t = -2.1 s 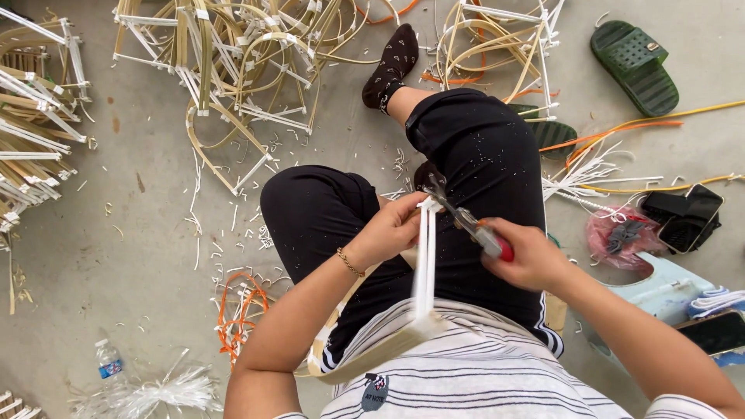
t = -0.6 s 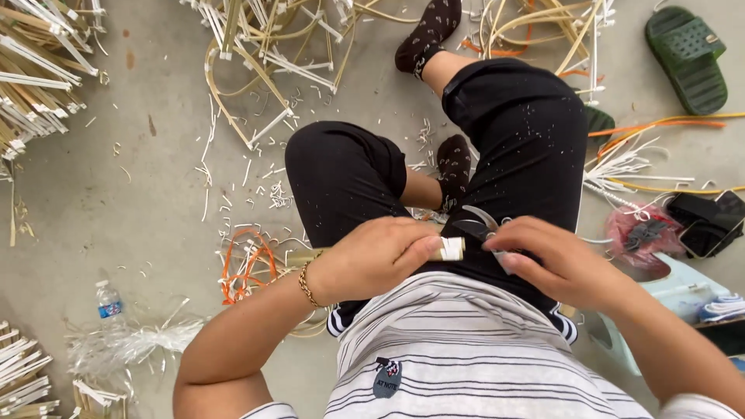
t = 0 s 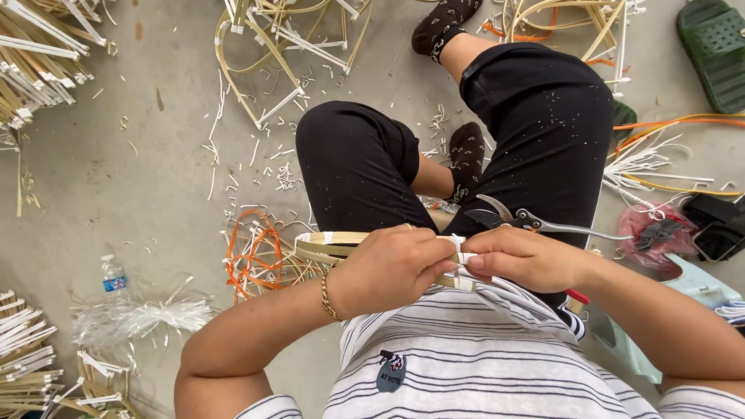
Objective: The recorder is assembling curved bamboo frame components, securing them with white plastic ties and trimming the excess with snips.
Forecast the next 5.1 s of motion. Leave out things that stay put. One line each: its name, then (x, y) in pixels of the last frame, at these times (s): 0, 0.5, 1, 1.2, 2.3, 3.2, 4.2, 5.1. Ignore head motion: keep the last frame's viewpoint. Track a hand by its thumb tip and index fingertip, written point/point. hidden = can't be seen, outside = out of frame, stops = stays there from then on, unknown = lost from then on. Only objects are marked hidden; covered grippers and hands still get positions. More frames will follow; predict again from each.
red-handled snips: (530, 221) (507, 235) (571, 229) (562, 214) (532, 215) hidden hidden hidden
curved bamboo frame with white crossbars: (390, 254) (386, 227) (360, 207) (392, 240) (429, 280) outside hidden hidden
curved bamboo frame with white crossbars: hidden hidden hidden hidden hidden hidden (615, 6) (456, 173)
left hand: (455, 270)/(452, 259) (454, 232)/(447, 209) (431, 124)/(452, 109) (461, 165)/(482, 142) (484, 196)/(498, 190) (340, 120)/(335, 116) (470, 75)/(447, 34) (407, 101)/(414, 103)
right hand: (469, 260)/(479, 279) (500, 242)/(500, 217) (572, 276)/(558, 262) (547, 280)/(542, 239) (537, 264)/(536, 204) (564, 191)/(588, 173) (617, 105)/(637, 86) (487, 255)/(493, 221)

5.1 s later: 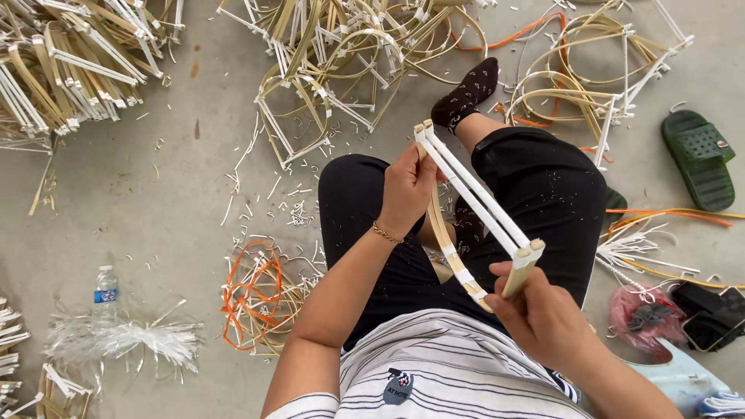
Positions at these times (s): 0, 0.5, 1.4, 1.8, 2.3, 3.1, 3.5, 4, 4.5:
curved bamboo frame with white crossbars: (471, 221) (477, 221) (518, 233) (435, 95) hidden hidden hidden hidden hidden
curved bamboo frame with white crossbars: (565, 116) (565, 116) (565, 116) (565, 116) (543, 158) (521, 204) (483, 204) (498, 214) (499, 213)
left hand: (435, 154)/(439, 157) (431, 153)/(421, 130) (465, 261)/(477, 221) (391, 122)/(384, 100) (380, 180)/(371, 175) (461, 163)/(443, 117) (414, 150)/(412, 122) (400, 158)/(424, 162) (403, 159)/(426, 156)
right hand: (493, 299)/(501, 268) (507, 294)/(518, 261) (566, 233)/(551, 211) (612, 220)/(610, 194) (572, 203)/(584, 212) (605, 211)/(640, 179) (538, 217)/(542, 200) (554, 227)/(559, 201) (558, 234)/(561, 206)

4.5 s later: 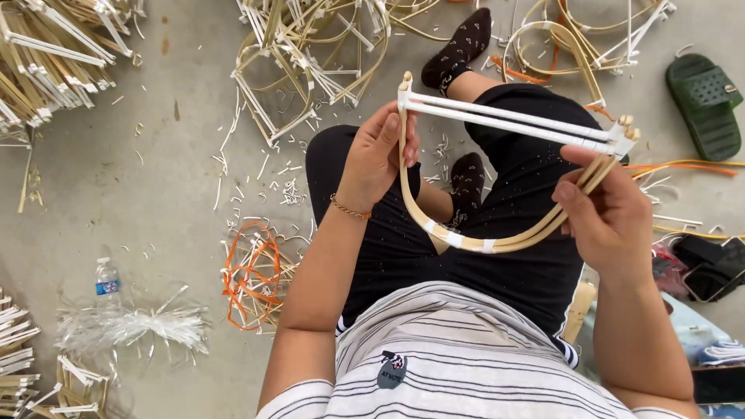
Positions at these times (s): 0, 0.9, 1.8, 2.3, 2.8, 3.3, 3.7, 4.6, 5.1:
red-handled snips: hidden hidden hidden (574, 225) (574, 225) (543, 245) (571, 227) (540, 261) (525, 255)
curved bamboo frame with white crossbars: (501, 169) (467, 228) (434, 243) (438, 227) (437, 223) (371, 225) (413, 266) (435, 316) (428, 306)
left hand: (391, 117)/(416, 112) (507, 213)/(496, 221) (495, 251)/(498, 237) (465, 204)/(473, 198) (472, 185)/(495, 160) (444, 157)/(458, 152) (460, 175)/(476, 169) (484, 223)/(503, 210) (482, 226)/(496, 219)
right hand: (565, 185)/(568, 154) (550, 233)/(525, 257) (497, 248)/(496, 266) (534, 215)/(517, 218) (544, 250)/(544, 244) (556, 269)/(579, 236) (576, 281)/(585, 243) (550, 324)/(537, 239) (526, 298)/(524, 242)

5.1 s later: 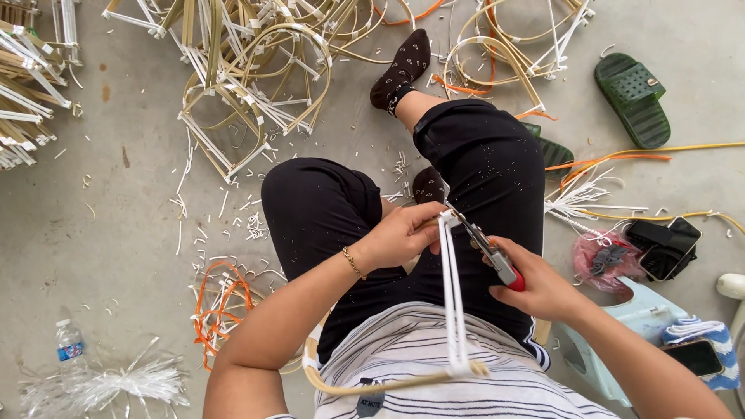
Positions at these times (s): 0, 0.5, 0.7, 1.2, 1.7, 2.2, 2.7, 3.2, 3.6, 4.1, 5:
red-handled snips: (489, 250) (505, 190) (487, 163) (466, 182) (474, 229) (484, 243) (481, 235) (616, 182) hidden hidden (547, 231)
curved bamboo frame with white crossbars: (402, 314) (380, 229) (373, 219) (370, 287) (395, 306) (382, 316) (411, 309) (380, 193) (428, 158) (266, 33) hidden
curved bamboo frame with white crossbars: (491, 76) (491, 76) (491, 76) (491, 76) (491, 76) (491, 76) (491, 76) (491, 76) (491, 76) (491, 76) (582, 14)
orange plastic strap: (600, 161) (600, 161) (600, 161) (600, 161) (600, 161) (600, 161) (600, 161) (600, 161) (600, 161) (600, 161) (580, 87)
left hand: (443, 229)/(455, 220) (349, 153)/(352, 130) (339, 182)/(324, 139) (423, 219)/(433, 223) (417, 212)/(422, 217) (424, 218)/(418, 240) (447, 215)/(441, 233) (357, 121)/(366, 117) (315, 101)/(329, 103) (303, 145)/(289, 134) (371, 131)/(346, 88)
right hand: (495, 292)/(486, 238) (474, 240)/(471, 206) (446, 211)/(454, 178) (459, 235)/(456, 187) (483, 273)/(481, 238) (498, 293)/(474, 219) (489, 280)/(482, 225) (572, 214)/(590, 191) (544, 239)/(562, 225) (524, 182)/(532, 167) (612, 35)/(590, 74)

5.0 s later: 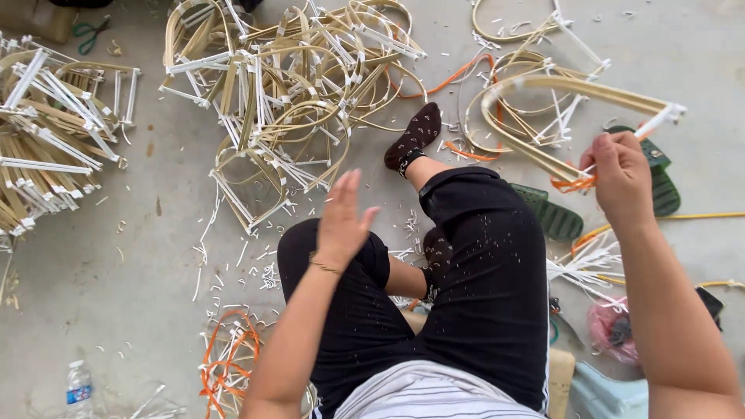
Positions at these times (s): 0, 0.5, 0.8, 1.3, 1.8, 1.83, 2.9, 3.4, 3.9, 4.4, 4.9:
curved bamboo frame with white crossbars: (570, 122) (450, 208) (347, 130) (447, 199) (504, 213) (506, 213) (431, 238) (435, 207) (246, 128) stops
curved bamboo frame with white crossbars: hidden hidden hidden hidden hidden hidden (507, 98) (507, 98) (507, 98) (506, 113) (468, 203)
orange plastic strap: (573, 184) (556, 200) (612, 127) (567, 170) stops
left hand: (378, 208)/(356, 171) (402, 233)/(402, 209) (281, 198)/(290, 181) (353, 234)/(349, 208) (368, 275)/(351, 245) (371, 276)/(354, 249) (329, 214)/(320, 189) (367, 233)/(375, 226) (336, 207)/(321, 195) (336, 215)/(325, 208) (388, 204)/(397, 199)
right hand: (601, 138)/(584, 168) (569, 238)/(560, 233) (629, 214)/(633, 208) (489, 245)/(502, 214) (506, 226)/(508, 215) (502, 227)/(509, 208) (463, 294)/(468, 261) (508, 258)/(524, 214) (533, 192)/(541, 178) (504, 165)/(507, 162) (505, 255)/(519, 245)

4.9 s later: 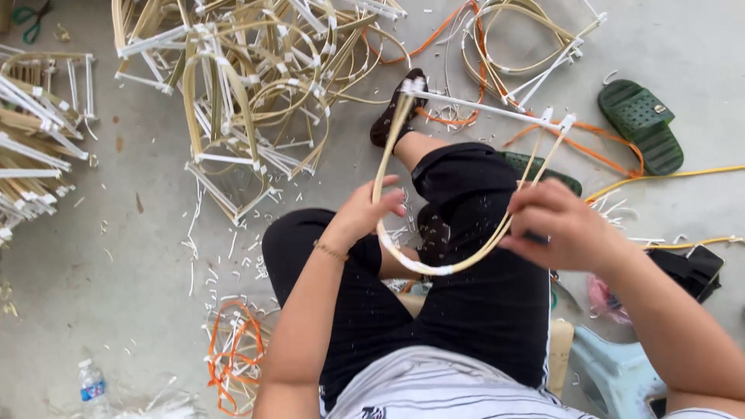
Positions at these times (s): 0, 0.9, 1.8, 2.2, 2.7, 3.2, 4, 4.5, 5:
curved bamboo frame with white crossbars: (466, 180) (416, 182) (405, 176) (424, 231) (429, 255) (429, 249) (197, 67) stops
bunch of curved bamboo frames: (536, 47) (536, 47) (536, 47) (536, 47) (536, 47) (536, 47) (536, 47) (534, 11) outside
left hand: (380, 181)/(389, 173) (388, 216)/(399, 214) (365, 215)/(374, 214) (362, 243)/(354, 225) (338, 224)/(338, 199) (333, 221)/(343, 195) (312, 195)/(301, 192) (315, 176)/(305, 174) (314, 183)/(303, 181)
right hand: (506, 236)/(521, 225) (447, 238)/(450, 231) (463, 231)/(459, 212) (482, 232)/(471, 219) (494, 271)/(481, 265) (479, 319)/(477, 297) (537, 135)/(542, 121) (486, 81)/(508, 38) outside

